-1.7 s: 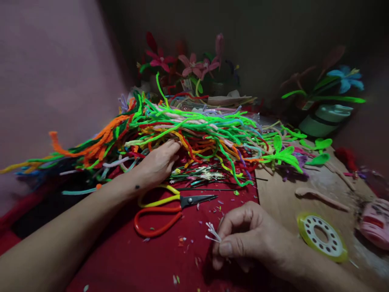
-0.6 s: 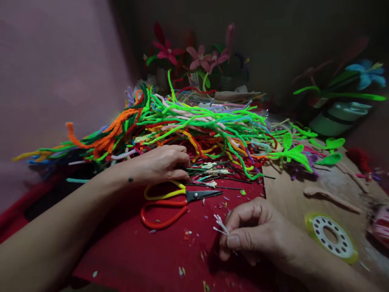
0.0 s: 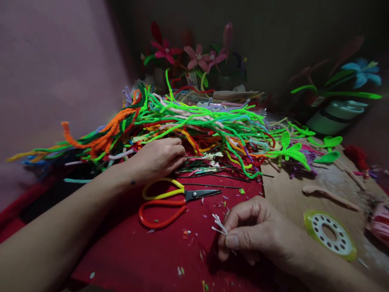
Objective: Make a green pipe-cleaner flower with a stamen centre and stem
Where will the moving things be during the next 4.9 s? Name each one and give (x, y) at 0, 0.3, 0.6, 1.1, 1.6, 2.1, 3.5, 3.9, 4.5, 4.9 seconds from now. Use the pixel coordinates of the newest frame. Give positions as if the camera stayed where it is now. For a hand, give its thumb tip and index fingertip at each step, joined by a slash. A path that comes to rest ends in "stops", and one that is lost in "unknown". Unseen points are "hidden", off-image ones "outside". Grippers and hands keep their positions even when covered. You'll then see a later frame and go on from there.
bunch of white flower stamens: (223, 230) (225, 228) (229, 221) (238, 207) (221, 254) (228, 256) outside (356, 229) (321, 208) (275, 182)
short pink pipe cleaner: hidden hidden hidden hidden hidden hidden hidden (367, 145) (287, 135) (251, 158)
left hand: (185, 158)/(183, 162) (182, 154)/(181, 157) (180, 147)/(183, 149) (168, 134)/(173, 134) (190, 147)/(188, 144) (252, 183)/(253, 184) (358, 171)/(353, 167) (364, 150)/(364, 152) (297, 137)/(285, 137) (250, 163)/(247, 158)
right hand: (221, 243)/(225, 251) (223, 238)/(225, 248) (225, 227)/(226, 239) (235, 206)/(232, 213) (226, 269)/(220, 263) (223, 280)/(225, 270) unknown

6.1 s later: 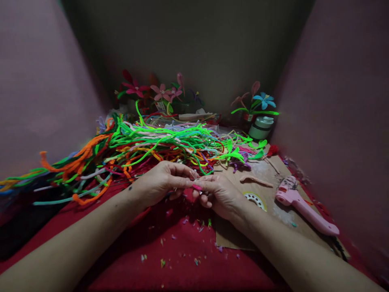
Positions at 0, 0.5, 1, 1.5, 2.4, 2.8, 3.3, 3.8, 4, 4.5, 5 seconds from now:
short pink pipe cleaner: (196, 187) (187, 184) (194, 191) (195, 195) (193, 196) (192, 198) (191, 202) (190, 201) hidden hidden hidden
left hand: (196, 184)/(199, 180) (185, 184)/(189, 179) (200, 194)/(200, 189) (201, 183)/(203, 182) (197, 183)/(199, 184) (197, 179)/(196, 182) (196, 176)/(193, 180) (194, 174)/(190, 178) (193, 172)/(190, 175) stops
right hand: (193, 182)/(194, 188) (197, 177)/(196, 180) (196, 181)/(200, 186) (197, 185)/(197, 194) (192, 187)/(196, 195) (192, 186)/(196, 195) (196, 184)/(190, 193) (196, 185)/(188, 189) (196, 187)/(190, 185) (192, 183)/(193, 186) (193, 184)/(195, 188)

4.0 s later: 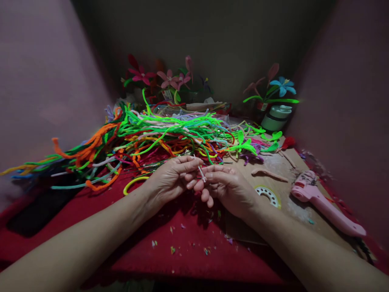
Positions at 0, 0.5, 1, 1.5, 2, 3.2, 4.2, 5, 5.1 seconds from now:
short pink pipe cleaner: hidden hidden hidden (196, 188) (198, 184) (206, 167) stops
left hand: (203, 162)/(200, 165) (201, 161)/(197, 163) (201, 161)/(198, 162) (205, 169)/(202, 172) (205, 170)/(202, 173) (207, 174)/(208, 166) (206, 175)/(209, 168) (207, 175)/(210, 173) (208, 175)/(211, 171)
right hand: (206, 177)/(200, 176) (201, 174)/(202, 177) (203, 174)/(204, 178) (202, 175)/(198, 172) (203, 178)/(203, 178) (209, 168)/(207, 171) (205, 174)/(203, 172) (206, 173)/(204, 160) (207, 175)/(203, 161)

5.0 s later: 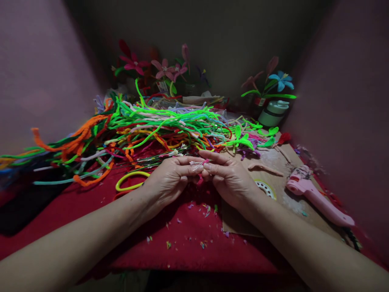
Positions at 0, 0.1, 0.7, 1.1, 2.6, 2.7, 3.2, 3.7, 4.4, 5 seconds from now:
bunch of white flower stamens: (197, 163) (197, 162) (197, 163) (199, 166) (201, 175) (201, 175) (201, 173) stops
right hand: (203, 167)/(201, 153) (203, 170)/(200, 155) (204, 170)/(200, 158) (206, 167)/(201, 167) (202, 173)/(204, 174) (202, 173)/(204, 173) (201, 168)/(201, 169) (204, 169)/(203, 168) (204, 167)/(202, 167) (202, 167)/(200, 167)

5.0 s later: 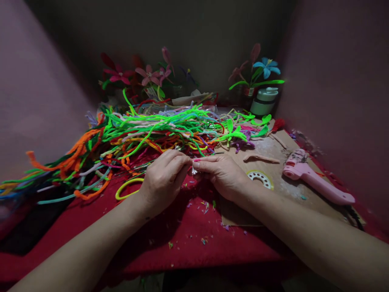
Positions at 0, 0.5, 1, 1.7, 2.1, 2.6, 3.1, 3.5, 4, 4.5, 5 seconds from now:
short pink pipe cleaner: (196, 161) (196, 161) (195, 165) (195, 164) (194, 164) (192, 175) (190, 173) (189, 177) (189, 173) stops
left hand: (191, 166)/(193, 167) (190, 171)/(193, 169) (189, 171)/(192, 174) (191, 170)/(198, 163) (194, 168)/(196, 164) (196, 168)/(196, 162) (195, 167)/(193, 170) (196, 169)/(193, 175) (194, 170)/(191, 174) (192, 164)/(194, 157) (194, 174)/(195, 169)
right hand: (192, 165)/(191, 166) (193, 168)/(194, 169) (189, 175)/(192, 173) (191, 172)/(193, 173) (193, 170)/(194, 176) (197, 171)/(195, 183) (193, 168)/(192, 167) (188, 172)/(189, 174) (189, 174)/(189, 182) (193, 168)/(193, 173) (194, 173)/(197, 178)

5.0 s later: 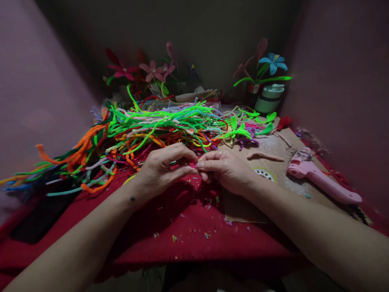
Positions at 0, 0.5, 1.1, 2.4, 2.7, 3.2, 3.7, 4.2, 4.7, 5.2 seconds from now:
left hand: (198, 169)/(199, 165) (189, 169)/(196, 167) (189, 170)/(197, 166) (193, 165)/(194, 166) (195, 164)/(193, 166) (196, 167)/(199, 166) (191, 172)/(193, 172) (191, 172)/(191, 176) (195, 165)/(196, 172) (194, 170)/(194, 172)
right hand: (198, 168)/(201, 173) (196, 166)/(197, 172) (196, 163)/(192, 164) (198, 162)/(195, 165) (203, 164)/(197, 168) (197, 163)/(203, 171) (196, 167)/(200, 173) (195, 169)/(200, 178) (201, 167)/(199, 174) (196, 167)/(201, 173)

